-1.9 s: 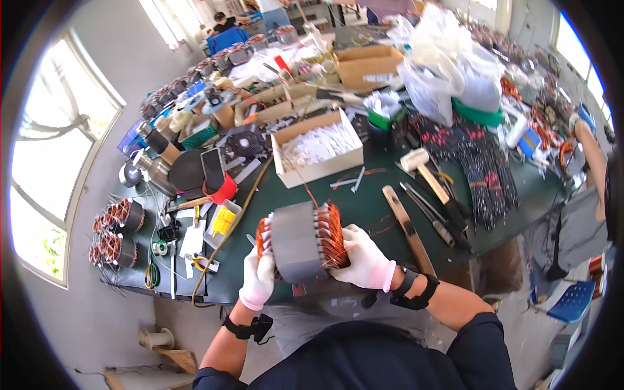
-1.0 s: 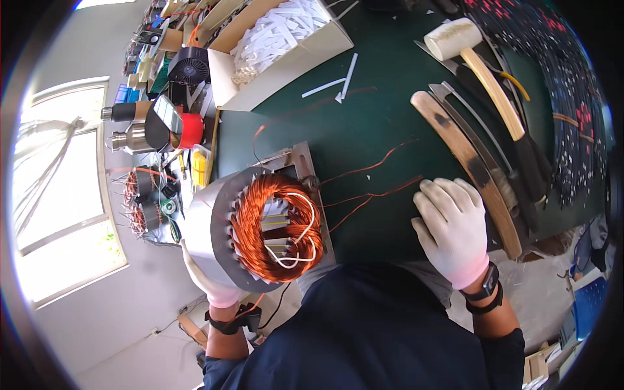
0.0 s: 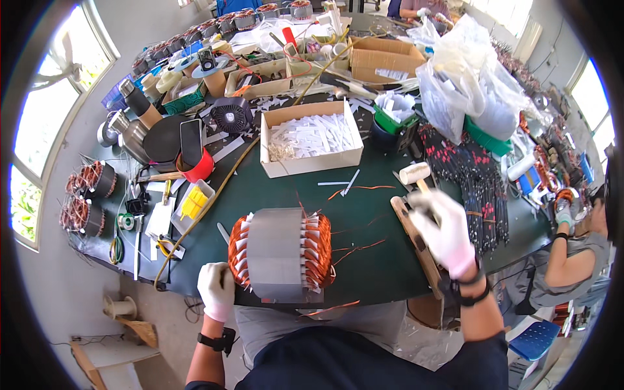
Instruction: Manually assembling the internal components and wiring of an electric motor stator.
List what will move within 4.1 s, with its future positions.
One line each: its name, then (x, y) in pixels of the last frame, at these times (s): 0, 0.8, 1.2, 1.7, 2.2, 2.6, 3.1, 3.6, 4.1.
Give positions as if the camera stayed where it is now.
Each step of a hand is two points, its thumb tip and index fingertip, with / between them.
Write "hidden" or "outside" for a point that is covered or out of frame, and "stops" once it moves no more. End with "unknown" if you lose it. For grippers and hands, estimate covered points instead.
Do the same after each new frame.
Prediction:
white insulation paper strip: hidden (334, 118) (332, 195) (325, 328) (318, 322) (318, 326) (307, 327) stops
left hand: (223, 269)/(223, 267) (229, 270)/(229, 269) (229, 276)/(229, 274) (317, 332)/(319, 323) (308, 318)/(312, 319) (309, 329)/(312, 322) (308, 326)/(303, 323) stops
right hand: (412, 217)/(412, 202) (332, 126)/(337, 127) (415, 158)/(414, 160) (337, 330)/(334, 325) (323, 330)/(325, 322) (319, 331)/(321, 321) (311, 330)/(314, 321) (309, 328)/(311, 321) (315, 327)/(315, 320)

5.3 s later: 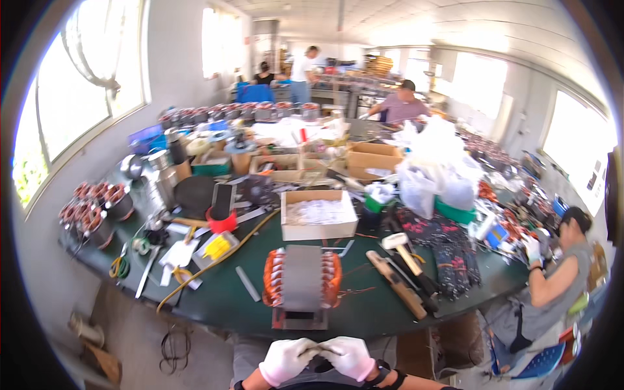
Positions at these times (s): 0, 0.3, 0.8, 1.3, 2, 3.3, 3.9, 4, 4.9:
white insulation paper strip: (319, 348) (323, 345) (322, 346) (321, 346) (320, 349) (321, 345) (364, 290) (363, 285) hidden
left hand: (320, 347)/(320, 344) (321, 348)/(321, 346) (320, 348)/(318, 345) (319, 351)/(318, 348) (316, 354)/(317, 350) (313, 346)/(313, 344) (247, 274)/(248, 278) (241, 250)/(242, 256) (266, 239)/(268, 226)
right hand: (324, 351)/(322, 346) (324, 350)/(324, 346) (324, 352)/(324, 345) (323, 353)/(321, 348) (320, 352)/(320, 348) (322, 350)/(324, 342) (363, 303)/(365, 299) (363, 294)/(366, 290) (329, 291)/(328, 288)

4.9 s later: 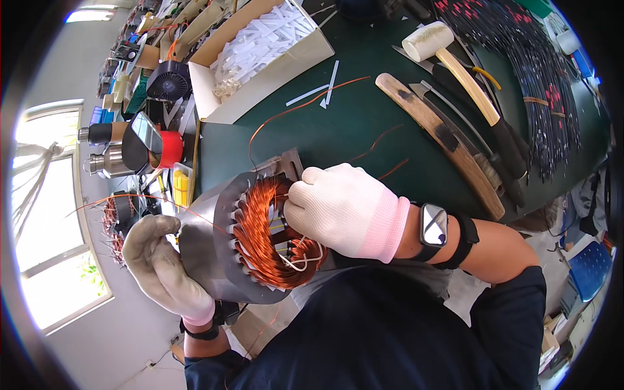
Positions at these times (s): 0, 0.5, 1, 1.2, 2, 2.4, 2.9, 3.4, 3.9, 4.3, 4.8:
yellow-handled needle-nose pliers: (480, 73) (480, 73) (480, 73) (480, 73) (472, 84) (364, 192) (329, 202) (328, 205) (334, 205) (335, 212) (348, 205)
white insulation paper strip: hidden hidden (286, 214) (302, 204) stops
left hand: (153, 251)/(145, 217) (157, 247)/(152, 215) (154, 236)/(157, 205) (163, 235)/(158, 200) (159, 244)/(156, 210) (160, 249)/(154, 217) (158, 252)/(149, 219) (159, 257)/(150, 222) (149, 266)/(147, 221) unknown
right hand: (309, 222)/(307, 213) (306, 218)/(309, 211) (317, 221)/(306, 207) (435, 194)/(438, 185) (482, 114)/(490, 111) (382, 204)/(394, 196) (360, 207)/(363, 201) (359, 208)/(369, 209) (356, 205)/(370, 204) (364, 223)/(369, 220) (376, 211)/(380, 208)

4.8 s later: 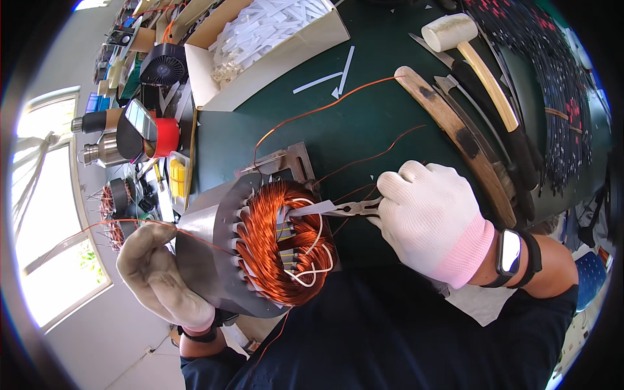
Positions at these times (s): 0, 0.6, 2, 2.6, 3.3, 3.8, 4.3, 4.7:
copper-wound motor stator: (253, 246) (252, 246) (253, 243) (253, 245) (254, 244) (255, 243) (255, 239) (253, 218)
yellow-handled needle-nose pliers: (359, 209) (338, 218) (324, 210) (316, 213) (314, 213) (313, 215) (375, 174) (418, 178)
white insulation paper strip: (312, 209) (311, 211) (302, 208) (294, 213) hidden hidden hidden hidden
left hand: (146, 277)/(141, 228) (147, 281)/(140, 230) (157, 259)/(154, 222) (142, 273)/(152, 223) (136, 277)/(146, 229) (135, 273)/(144, 226) (135, 266)/(131, 232) (228, 268)/(213, 256)
right hand: (388, 215)/(393, 212) (365, 225)/(371, 225) (358, 220)/(357, 214) (353, 223)/(353, 216) (352, 223)/(355, 216) (351, 221)/(349, 213) (410, 188)/(418, 181) (420, 190)/(438, 194)

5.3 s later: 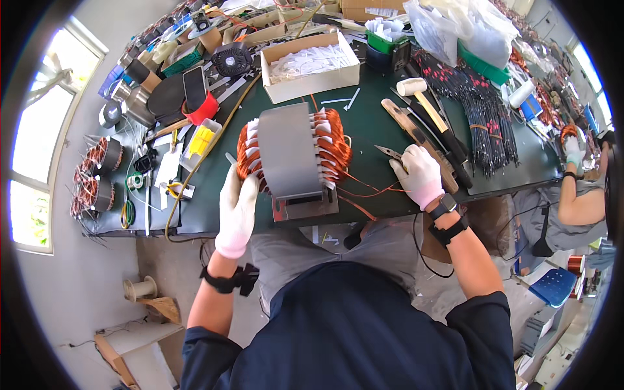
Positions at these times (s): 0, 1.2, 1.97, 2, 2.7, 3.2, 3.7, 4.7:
yellow-handled needle-nose pliers: (395, 155) (342, 133) (336, 141) (339, 141) (355, 140) (446, 139) (406, 170) (415, 178)
left hand: (250, 172)/(251, 152) (253, 147)/(266, 142) (251, 157)/(263, 148) (252, 157)/(263, 147) (253, 152)/(267, 149) (258, 170)/(269, 174) (247, 179)/(254, 159) (275, 190)/(272, 168)
right hand: (394, 163)/(405, 166) (371, 138)/(365, 115) (371, 138)/(364, 116) (374, 140)/(368, 119) (379, 156)/(398, 149) (445, 154)/(450, 155) (401, 178)/(413, 183) (410, 177)/(418, 183)

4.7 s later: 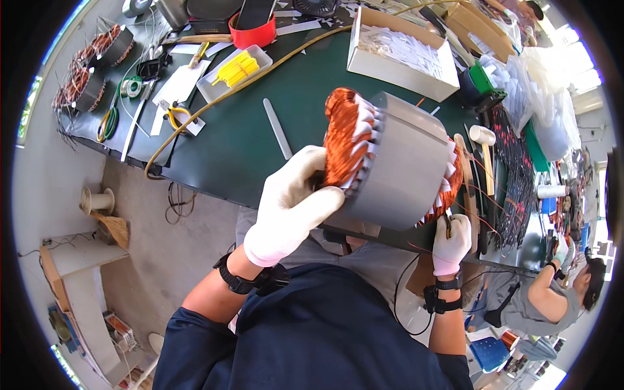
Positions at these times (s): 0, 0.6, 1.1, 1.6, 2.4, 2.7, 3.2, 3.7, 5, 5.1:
copper-wound motor stator: (392, 161) (394, 166) (349, 159) (351, 158) (371, 161) (343, 149) (335, 169) (338, 179) (347, 154) (347, 154)
yellow-handled needle-nose pliers: (447, 220) (448, 230) (440, 214) (439, 212) (443, 211) (444, 209) (432, 211) stops
left hand: (340, 194)/(343, 161) (342, 207)/(344, 172) (275, 161)/(288, 130) (323, 123)/(339, 104) (331, 127)/(355, 100) (310, 93)/(335, 76) (295, 112)/(305, 76) (302, 112)/(310, 79) (369, 60)/(350, 62) (362, 57)/(341, 58)
right hand: (441, 217)/(446, 227) (443, 220)/(448, 227) (435, 218)/(442, 226) (434, 218)/(442, 227) (438, 217)/(444, 226) (438, 218)/(446, 225) (428, 226)/(441, 221) (429, 231)/(440, 223) (436, 233)/(443, 226) (438, 235)/(445, 227)

